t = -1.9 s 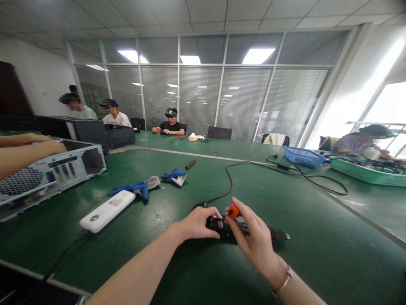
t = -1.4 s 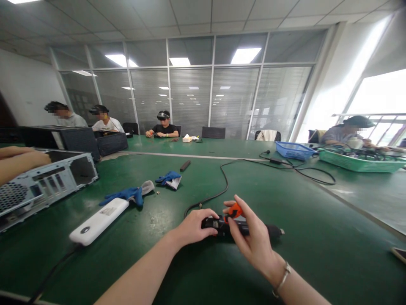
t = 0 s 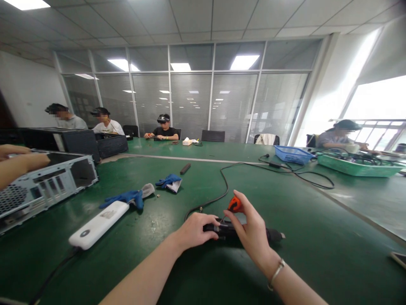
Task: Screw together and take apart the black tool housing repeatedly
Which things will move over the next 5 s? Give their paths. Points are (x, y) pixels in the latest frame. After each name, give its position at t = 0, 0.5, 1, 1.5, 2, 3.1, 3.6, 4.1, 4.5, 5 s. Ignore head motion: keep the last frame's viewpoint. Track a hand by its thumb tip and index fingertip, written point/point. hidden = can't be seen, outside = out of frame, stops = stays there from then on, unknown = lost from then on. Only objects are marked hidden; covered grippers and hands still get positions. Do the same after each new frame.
orange-handled screwdriver: (233, 207) (227, 202) (229, 205) (229, 205) (229, 205) (228, 206) (231, 207) (219, 213) (220, 215) (213, 220)
black corded electric screwdriver: (236, 230) (232, 232) (234, 232) (234, 231) (237, 232) (237, 231) (241, 232) (254, 234) stops
left hand: (218, 240)/(221, 228) (219, 239)/(221, 227) (219, 241)/(221, 229) (219, 241)/(221, 228) (219, 240)/(221, 229) (206, 235)/(207, 224) (202, 231)/(204, 227) (210, 228)/(214, 230) stops
right hand: (230, 213)/(234, 194) (227, 207)/(225, 187) (227, 211)/(228, 192) (228, 212)/(228, 194) (228, 213)/(231, 192) (229, 213)/(228, 193) (232, 215)/(237, 196) (223, 223)/(222, 205) (225, 223)/(224, 208) (218, 228)/(209, 212)

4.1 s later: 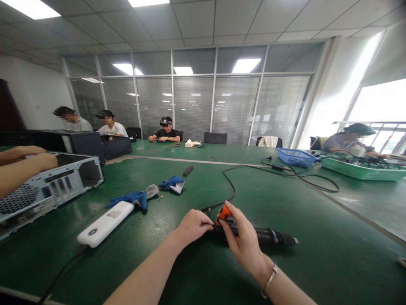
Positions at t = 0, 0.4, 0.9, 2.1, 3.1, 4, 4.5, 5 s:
orange-handled screwdriver: (223, 213) (223, 215) (217, 220) (214, 220) (218, 220) stops
right hand: (227, 223)/(226, 205) (228, 223)/(228, 208) (222, 228)/(213, 212) stops

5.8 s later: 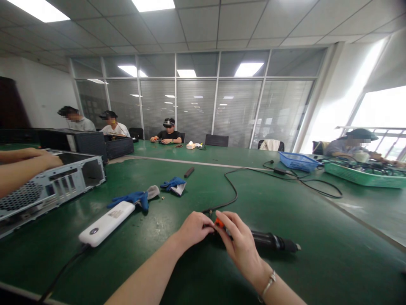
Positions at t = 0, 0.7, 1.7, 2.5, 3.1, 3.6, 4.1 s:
orange-handled screwdriver: (219, 223) (200, 274) (233, 262) (228, 260) (229, 260) (228, 260) (230, 264)
black corded electric screwdriver: (259, 240) (251, 238) (249, 233) (325, 226) (335, 229) (332, 226) (323, 229)
left hand: (214, 229)/(217, 233) (214, 231)/(218, 230) (233, 297)/(224, 267) (225, 270)/(230, 260) (226, 269)/(230, 261) (225, 271)/(230, 261) (228, 276)/(230, 264)
right hand: (222, 228)/(215, 213) (212, 280)/(197, 270) (249, 242)/(243, 227) (319, 224)/(321, 221) (329, 226)/(333, 226) (329, 224)/(333, 222) (302, 221)/(305, 216)

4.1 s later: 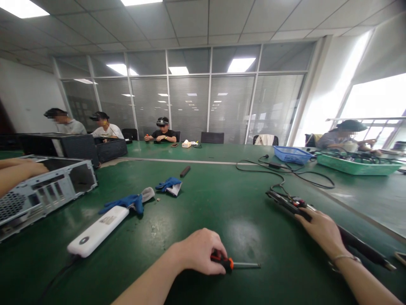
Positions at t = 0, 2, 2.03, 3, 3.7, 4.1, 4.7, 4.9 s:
black corded electric screwdriver: (317, 220) (303, 217) (298, 215) (234, 228) (231, 222) (227, 223) stops
black housing half-shell: hidden (227, 242) (227, 242) (225, 222) (222, 216) (219, 218) stops
left hand: (225, 277)/(228, 264) (213, 253)/(210, 236) (213, 253)/(210, 236) (215, 231)/(214, 211) (203, 225)/(207, 207) (200, 229)/(205, 212) stops
right hand: (297, 214)/(299, 209) (303, 221)/(309, 225) (297, 220)/(302, 223) (238, 232)/(231, 214) (237, 224)/(231, 212) (233, 227)/(226, 214) stops

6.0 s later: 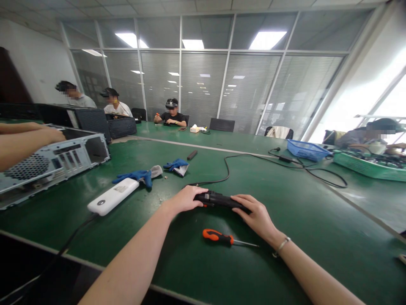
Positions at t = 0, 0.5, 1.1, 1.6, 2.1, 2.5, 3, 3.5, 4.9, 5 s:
orange-handled screwdriver: (226, 239) (226, 239) (226, 239) (226, 239) (226, 239) (223, 203) (233, 199) (230, 203) (231, 202) (231, 199)
black corded electric screwdriver: (230, 204) (229, 205) (232, 205) (234, 203) (235, 209) (236, 210) (239, 211) (238, 211) (240, 214) (241, 214)
left hand: (203, 206)/(211, 191) (204, 207)/(211, 191) (208, 208)/(216, 192) (209, 203)/(217, 191) (213, 209)/(214, 199) (213, 209)/(219, 199) (213, 209)/(219, 198) (213, 209)/(219, 198) (217, 213)/(226, 205) (217, 213)/(225, 205)
right hand: (236, 207)/(231, 198) (237, 208)/(231, 198) (243, 208)/(235, 197) (242, 206)/(235, 196) (237, 216)/(233, 206) (227, 216)/(223, 206) (230, 205)/(233, 187) (227, 206)/(225, 192) (230, 207)/(231, 192) (233, 206)/(232, 190)

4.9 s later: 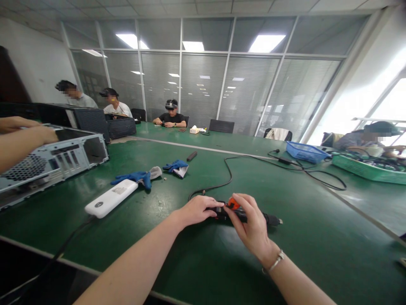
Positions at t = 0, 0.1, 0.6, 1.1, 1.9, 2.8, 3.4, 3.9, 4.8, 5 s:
orange-handled screwdriver: (232, 204) (232, 201) (232, 203) (234, 204) (247, 194) (241, 193) (238, 192) (237, 193) (238, 197) (238, 197)
left hand: (218, 215)/(226, 207) (217, 216)/(226, 207) (218, 217)/(225, 210) (218, 218)/(226, 206) (218, 218)/(224, 205) (219, 219)/(227, 206) (218, 219)/(222, 195) (219, 220)/(222, 199) (219, 220)/(223, 202) (219, 220)/(223, 203)
right hand: (231, 210)/(232, 194) (234, 209)/(234, 193) (233, 212)/(234, 192) (231, 210)/(235, 192) (246, 202)/(262, 183) (237, 198)/(244, 180) (237, 202)/(244, 182) (235, 202)/(244, 183) stops

